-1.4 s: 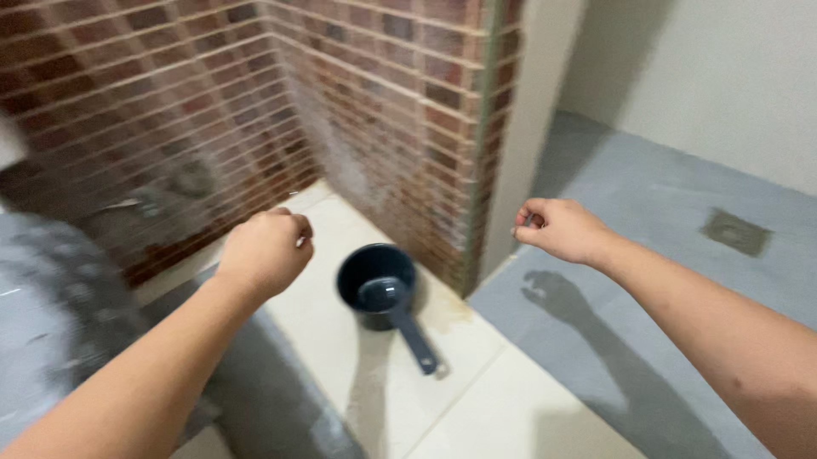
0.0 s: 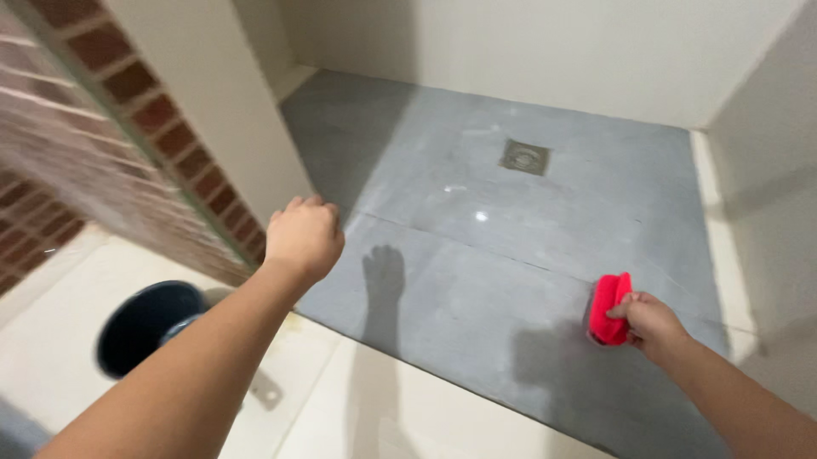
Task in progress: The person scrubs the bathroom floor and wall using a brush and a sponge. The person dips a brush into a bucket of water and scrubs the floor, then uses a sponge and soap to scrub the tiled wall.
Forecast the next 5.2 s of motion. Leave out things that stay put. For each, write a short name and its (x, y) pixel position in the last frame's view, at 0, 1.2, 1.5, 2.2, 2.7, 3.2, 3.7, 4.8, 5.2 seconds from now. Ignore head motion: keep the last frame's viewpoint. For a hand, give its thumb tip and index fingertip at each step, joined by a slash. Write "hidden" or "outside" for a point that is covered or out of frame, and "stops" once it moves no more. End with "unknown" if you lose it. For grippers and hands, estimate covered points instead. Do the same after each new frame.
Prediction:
dark plastic water dipper: (156, 331) outside outside (30, 439) outside outside outside outside outside
red scrub brush: (610, 310) (254, 339) (264, 361) (151, 301) (127, 268) (142, 309) (145, 258) (102, 296) (155, 249)
left hand: (328, 232)/(329, 230) outside outside (72, 418)/(81, 420) (23, 413)/(20, 405) outside outside outside outside
right hand: (611, 310)/(618, 304) (267, 351)/(255, 321) (276, 373)/(264, 341) (154, 330)/(164, 278) (123, 283)/(129, 252) (146, 322)/(152, 295) (131, 297)/(150, 290) (108, 310)/(116, 293) (148, 265)/(163, 234)

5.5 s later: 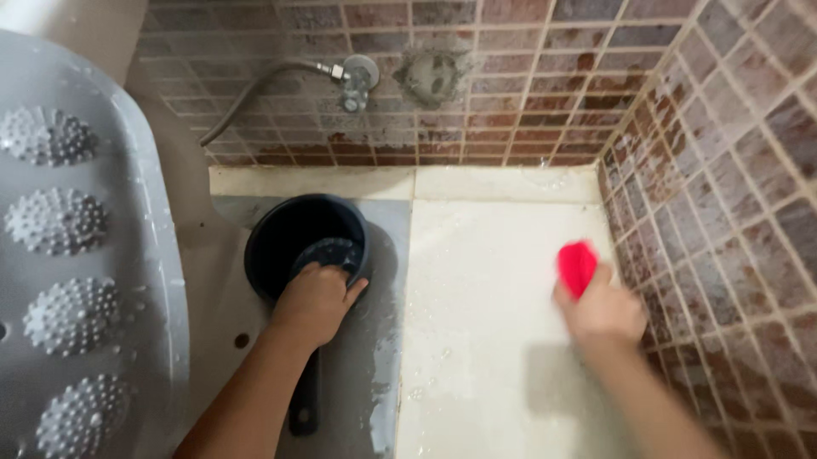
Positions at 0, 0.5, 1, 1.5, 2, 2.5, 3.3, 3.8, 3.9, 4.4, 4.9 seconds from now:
dark plastic water dipper: (308, 254) (303, 254) (299, 247) (301, 258) (296, 322) (307, 316) (311, 315) (304, 304) (307, 304) (302, 291) (302, 276)
red scrub brush: (580, 274) (556, 229) (486, 268) (492, 272) (475, 253) (411, 264) (558, 182) (506, 194) (445, 213) (463, 226) (492, 241)
left hand: (366, 282)/(339, 291) (362, 282)/(338, 291) (361, 278)/(330, 289) (366, 292)/(340, 298) (350, 378)/(324, 378) (362, 360)/(340, 367) (361, 341)/(343, 347) (357, 326)/(340, 339) (359, 328)/(344, 334) (359, 322)/(342, 329) (358, 312)/(340, 311)
right hand: (560, 279)/(606, 264) (538, 244)/(577, 230) (493, 279)/(529, 256) (490, 288)/(509, 266) (464, 274)/(493, 246) (442, 267)/(462, 258) (535, 197)/(552, 204) (508, 197)/(516, 214) (467, 216)/(483, 213) (469, 244)/(492, 225) (483, 265)/(506, 241)

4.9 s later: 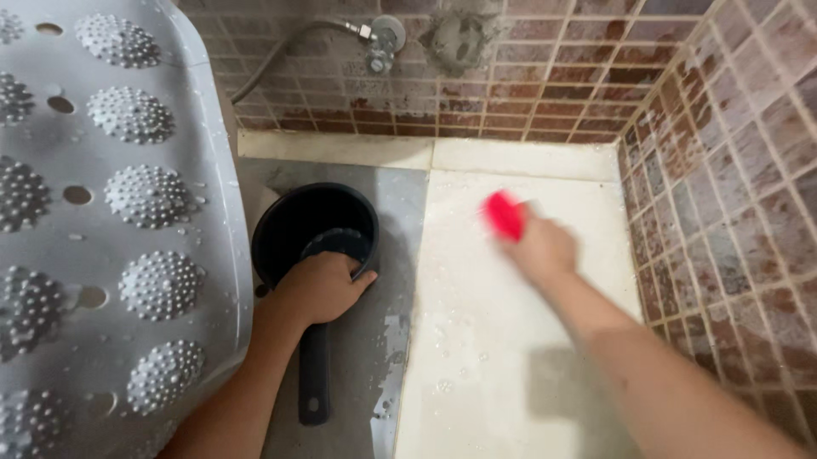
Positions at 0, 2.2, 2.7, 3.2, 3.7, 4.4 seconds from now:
dark plastic water dipper: (317, 245) outside outside outside hidden hidden
red scrub brush: (507, 218) (476, 347) (476, 359) (590, 319) (462, 327) (613, 282)
left hand: (372, 274)/(355, 274) outside unknown
right hand: (495, 240)/(520, 219) (480, 375)/(494, 320) (480, 395)/(496, 336) (550, 330)/(568, 331) (479, 339)/(497, 324) (589, 291)/(637, 287)

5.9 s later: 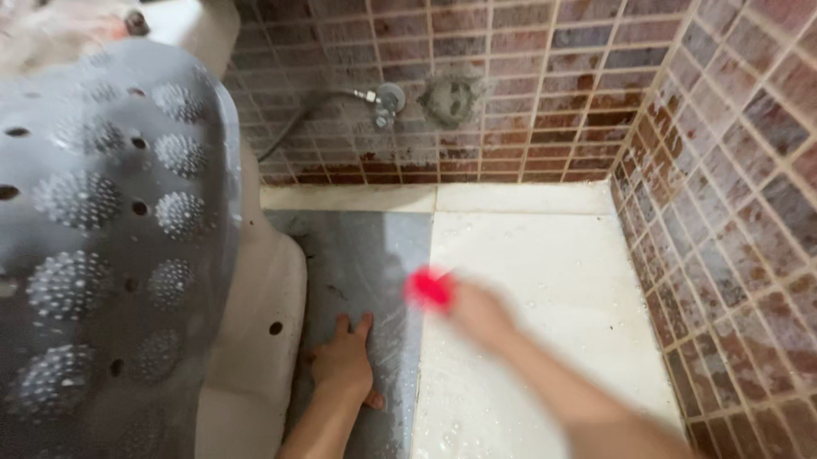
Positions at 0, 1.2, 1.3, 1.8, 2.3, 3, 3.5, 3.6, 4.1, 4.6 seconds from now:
red scrub brush: (434, 292) (450, 270) (530, 238) (455, 333) (460, 413) outside outside (651, 406) (649, 381) (663, 438)
left hand: (367, 415)/(368, 317) (373, 372)/(330, 321) (371, 367)/(325, 318) (375, 385)/(343, 321) (366, 392)/(356, 327) (417, 408)/(411, 329) (452, 440)/(454, 342) (453, 440)/(455, 343) (457, 438)/(456, 339) (462, 438)/(456, 342)
right hand: (464, 293)/(469, 296) (467, 279)/(476, 261) (501, 266)/(521, 250) (456, 351)/(473, 329) (474, 403)/(491, 384) outside/(518, 438) outside (616, 420)/(668, 414) (625, 406)/(675, 404) (636, 452)/(681, 435)

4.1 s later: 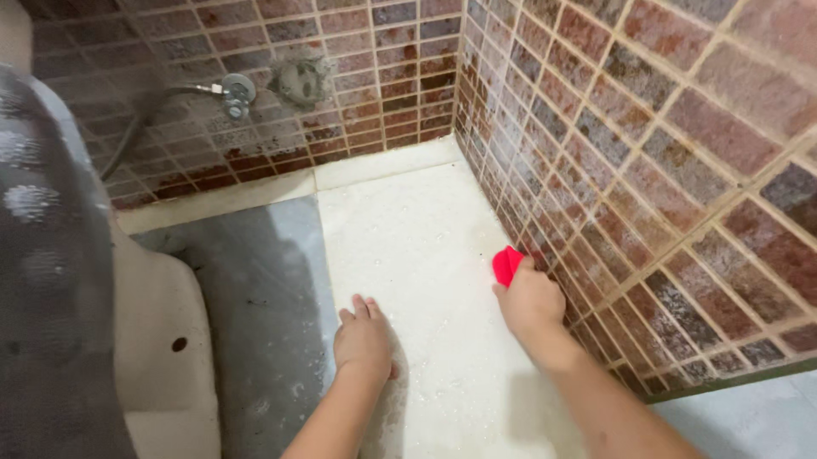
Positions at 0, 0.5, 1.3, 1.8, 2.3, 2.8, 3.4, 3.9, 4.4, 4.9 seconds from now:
red scrub brush: (511, 272) (526, 305) (476, 438) (550, 359) (548, 344) (594, 429) (554, 360) (489, 349) (352, 341) (320, 305)
left hand: (388, 375)/(364, 296) (392, 373)/(365, 298) (410, 395)/(391, 313) (419, 406)/(400, 313) (411, 405)/(404, 308) (401, 398)/(405, 301) (403, 398)/(407, 303) (388, 377)/(408, 305) (331, 379)/(324, 300) (296, 406)/(267, 331)
right hand: (500, 296)/(530, 280) (512, 322)/(536, 298) (513, 390)/(538, 385) (535, 375)/(568, 357) (534, 371)/(568, 351) (567, 424)/(610, 403) (540, 381)/(581, 355) (475, 384)/(505, 355) (395, 313)/(404, 307) (345, 290)/(356, 275)

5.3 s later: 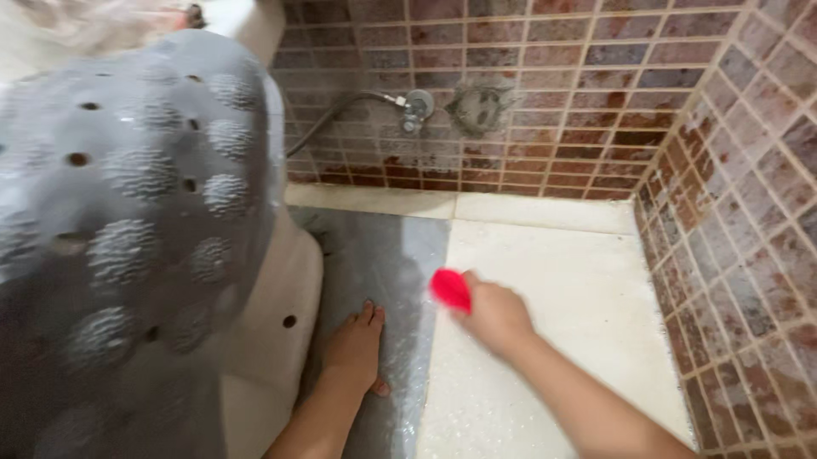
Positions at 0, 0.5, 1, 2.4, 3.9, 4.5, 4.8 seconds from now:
red scrub brush: (452, 292) (510, 243) (492, 220) (536, 207) (417, 283) (551, 258) (468, 293)
left hand: (369, 392)/(378, 306) (384, 385)/(391, 292) (387, 392)/(375, 290) (401, 354)/(386, 270) (344, 382)/(344, 333) (404, 389)/(404, 296) (423, 368)/(426, 281)
right hand: (483, 298)/(491, 289) (523, 255)/(538, 247) (477, 240)/(486, 237) (530, 214)/(543, 223) (417, 317)/(429, 304) (536, 274)/(550, 272) (482, 296)/(500, 310)

